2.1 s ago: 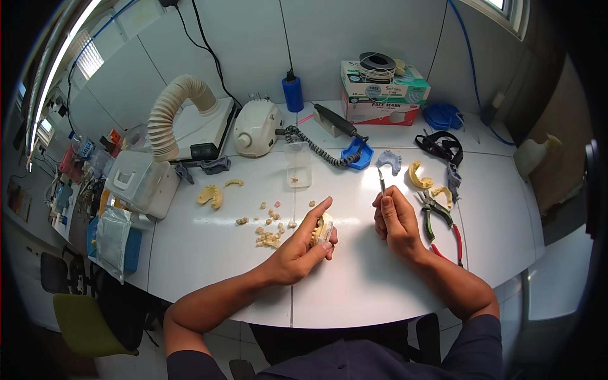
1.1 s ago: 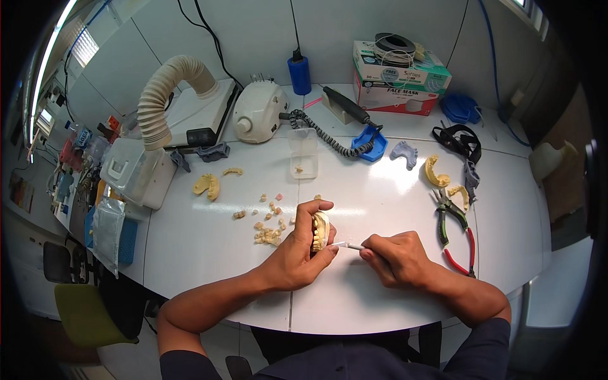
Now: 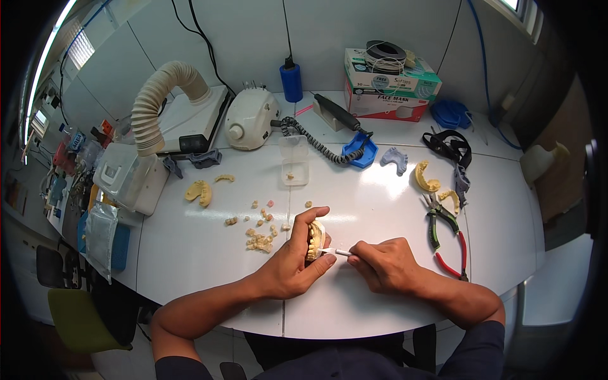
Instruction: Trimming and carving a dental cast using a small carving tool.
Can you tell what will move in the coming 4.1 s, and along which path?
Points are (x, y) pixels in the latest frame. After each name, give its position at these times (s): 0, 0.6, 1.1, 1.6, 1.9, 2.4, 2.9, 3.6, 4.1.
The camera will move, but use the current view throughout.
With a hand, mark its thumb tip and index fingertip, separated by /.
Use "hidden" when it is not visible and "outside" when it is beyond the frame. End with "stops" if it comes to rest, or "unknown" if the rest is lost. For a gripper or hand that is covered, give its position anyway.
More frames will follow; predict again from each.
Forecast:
left hand: (331, 259)/(324, 210) (330, 257)/(326, 213) (329, 255)/(322, 223) (331, 255)/(321, 221) (331, 256)/(324, 219) (332, 254)/(323, 224) (332, 253)/(323, 225) (330, 253)/(323, 232) (331, 252)/(322, 234)

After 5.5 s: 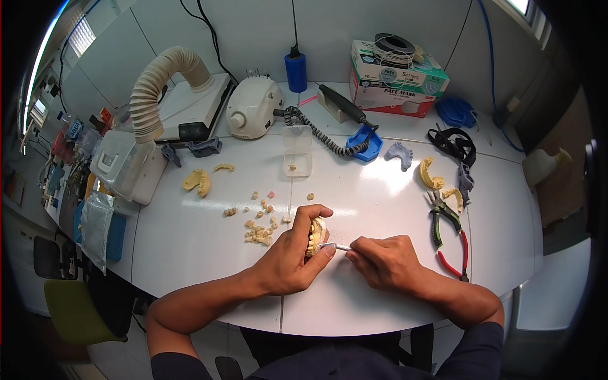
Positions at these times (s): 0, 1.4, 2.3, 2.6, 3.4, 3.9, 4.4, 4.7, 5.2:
left hand: (330, 252)/(327, 215) (331, 250)/(328, 214) (332, 248)/(329, 227) (332, 249)/(327, 231) (334, 248)/(326, 234) (332, 251)/(324, 208) (329, 251)/(325, 208) (329, 249)/(325, 208) (331, 247)/(325, 217)

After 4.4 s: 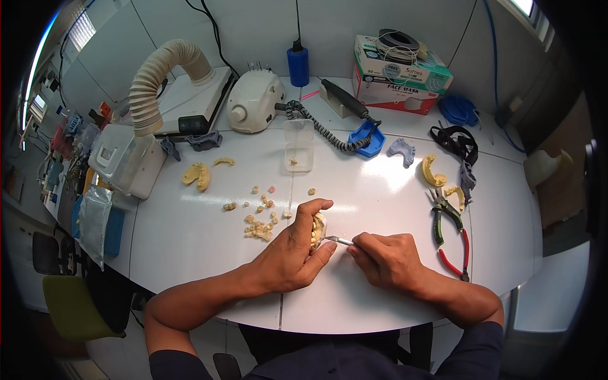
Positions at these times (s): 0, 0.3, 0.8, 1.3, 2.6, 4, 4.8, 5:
metal carving knife: (346, 241) (345, 241) (345, 240) (345, 239) (351, 240) (353, 234) stops
left hand: (330, 247)/(326, 203) (329, 245)/(326, 204) (332, 244)/(326, 213) (331, 242)/(324, 216) (336, 252)/(336, 215) (334, 242)/(331, 206) stops
right hand: (350, 250)/(363, 253) (351, 249)/(363, 252) (351, 248)/(364, 252) (351, 248)/(364, 252) (355, 248)/(360, 247) (360, 243)/(363, 240) (362, 244)/(360, 232) (361, 244)/(363, 234)

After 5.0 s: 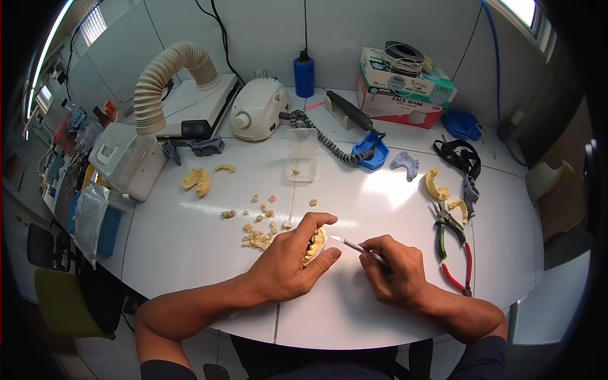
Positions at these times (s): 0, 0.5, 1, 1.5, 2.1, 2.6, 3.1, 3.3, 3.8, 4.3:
yellow dental cast with white base: (315, 244) (316, 242) (315, 244) (314, 244) (313, 230) (318, 232) (320, 237) (320, 239) (321, 245) (325, 243)
metal carving knife: (353, 246) (349, 250) (348, 251) (347, 251) (362, 237) (365, 233) (367, 235) (367, 238) (361, 251) (356, 256)
left hand: (337, 253)/(331, 220) (334, 251)/(329, 218) (333, 251)/(328, 223) (333, 250)/(327, 227) (326, 264)/(326, 199) (323, 260)/(328, 199) (326, 262)/(334, 207) (327, 264)/(336, 213) (331, 270)/(341, 230) (334, 264)/(338, 227)
right hand: (362, 258)/(364, 247) (359, 263)/(363, 257) (359, 266)/(363, 258) (357, 267)/(361, 258) (368, 252)/(372, 245) (371, 247)/(371, 242) (374, 249)/(371, 246) (374, 251)/(371, 247) (370, 260)/(368, 250) (363, 264)/(363, 259)

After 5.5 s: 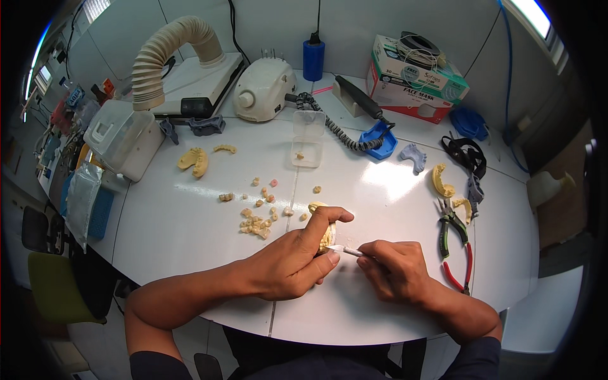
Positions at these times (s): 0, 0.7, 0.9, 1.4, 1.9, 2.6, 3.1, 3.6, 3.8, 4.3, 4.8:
yellow dental cast with white base: (327, 236) (328, 231) (333, 238) (339, 258) (345, 269) (354, 260) (339, 252) (321, 229) (319, 227) (325, 227) (324, 234)
metal carving knife: (351, 252) (402, 223) (405, 225) (390, 260) (391, 246) (400, 239) (400, 232) (366, 249) (364, 248) (362, 244) (355, 259)
left hand: (333, 258)/(343, 220) (334, 253)/(345, 211) (331, 256)/(340, 209) (330, 281)/(349, 239) (346, 291)/(353, 253) (343, 250)/(342, 256) (343, 264)/(355, 221) (324, 251)/(327, 204) (328, 262)/(327, 201) (337, 255)/(327, 204) (337, 266)/(327, 214)
right hand: (360, 261)/(363, 257) (391, 237)/(387, 237) (388, 236)/(389, 227) (366, 259)/(355, 231) (364, 259)/(353, 230) (370, 256)/(358, 227) (371, 246)/(367, 210) (363, 261)/(356, 247) (363, 260)/(356, 245) (364, 258)/(360, 243) (358, 270)/(356, 256)

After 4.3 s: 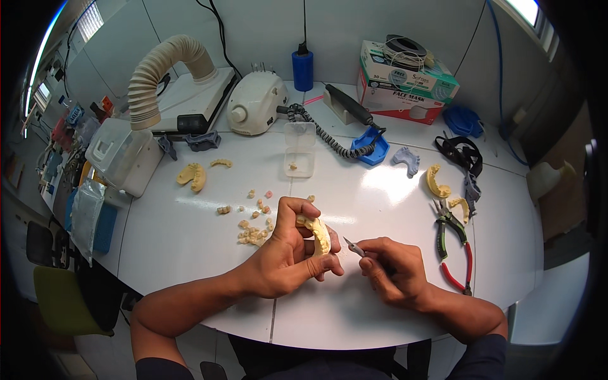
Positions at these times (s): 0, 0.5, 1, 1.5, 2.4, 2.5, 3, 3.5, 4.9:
metal carving knife: (357, 250) (351, 265) stops
left hand: (332, 261)/(320, 213) (333, 272)/(320, 222) (331, 269)/(318, 222) (333, 263)/(322, 223) stops
right hand: (360, 264)/(355, 249) (355, 275)/(352, 262) (355, 276)/(350, 263) (357, 277)/(350, 261) stops

